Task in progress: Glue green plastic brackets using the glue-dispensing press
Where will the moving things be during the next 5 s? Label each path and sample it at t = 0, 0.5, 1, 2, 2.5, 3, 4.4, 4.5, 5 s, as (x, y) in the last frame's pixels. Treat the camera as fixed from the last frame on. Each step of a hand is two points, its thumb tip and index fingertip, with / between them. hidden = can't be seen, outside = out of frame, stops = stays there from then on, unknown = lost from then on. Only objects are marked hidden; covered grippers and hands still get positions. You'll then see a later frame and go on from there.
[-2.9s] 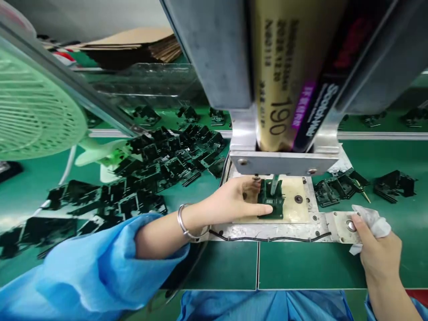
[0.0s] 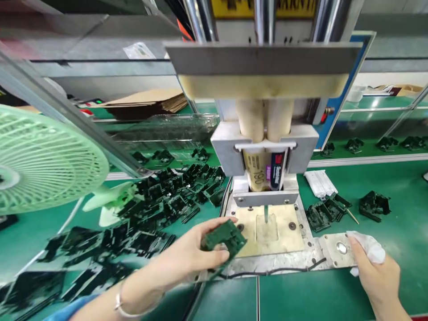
green plastic bracket: (225, 243) (265, 244) (268, 224) stops
white wiping cloth: (368, 249) (369, 249) (369, 251) (351, 235) (353, 237) (357, 243) (365, 242) stops
left hand: (230, 250)/(235, 223) (271, 253)/(268, 227) (271, 245)/(266, 207) unknown
right hand: (349, 239)/(351, 240) (349, 240)/(351, 243) (348, 239)/(350, 243) (331, 229)/(334, 224) (333, 232)/(335, 225) (336, 237)/(339, 237) (340, 236)/(349, 233) stops

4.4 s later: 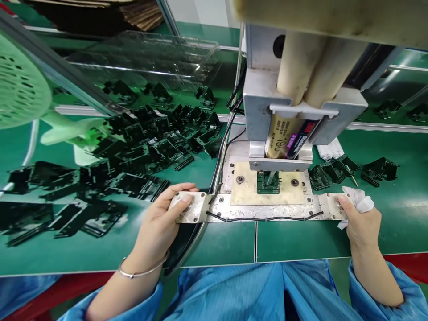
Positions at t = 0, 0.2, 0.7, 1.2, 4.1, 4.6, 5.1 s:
white wiping cloth: (359, 202) (359, 202) (358, 203) (356, 204) hidden hidden (361, 215)
left hand: (195, 193)/(193, 187) (196, 193)/(193, 187) (194, 192)/(192, 187) (209, 197)/(191, 162) unknown

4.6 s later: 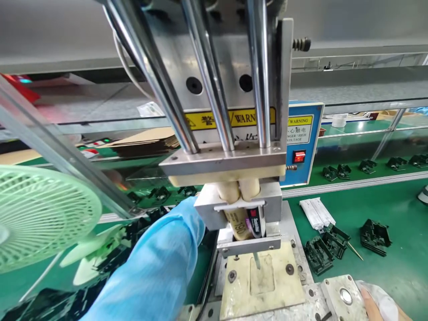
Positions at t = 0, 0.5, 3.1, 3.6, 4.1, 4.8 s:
green plastic bracket: hidden (223, 302) (270, 269) stops
white wiping cloth: hidden (389, 309) hidden hidden (379, 293) (382, 293)

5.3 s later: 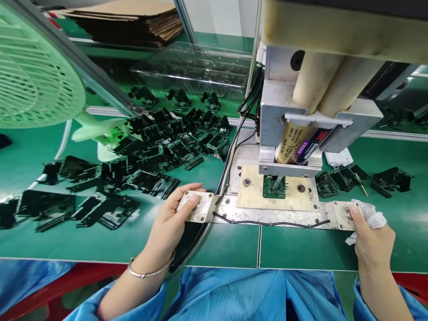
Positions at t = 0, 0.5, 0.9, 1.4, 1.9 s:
green plastic bracket: (274, 186) (274, 186) (270, 197) (252, 237) (281, 277)
white wiping cloth: (370, 218) (370, 218) (368, 219) (385, 231) outside
left hand: (200, 192)/(202, 187) (247, 201)/(235, 159) (290, 200)/(279, 188) (265, 263)/(266, 221) outside/(285, 262)
right hand: (348, 206)/(352, 209) (347, 206)/(352, 213) (346, 206)/(350, 210) (359, 217)/(360, 227) (304, 300)/(320, 317)

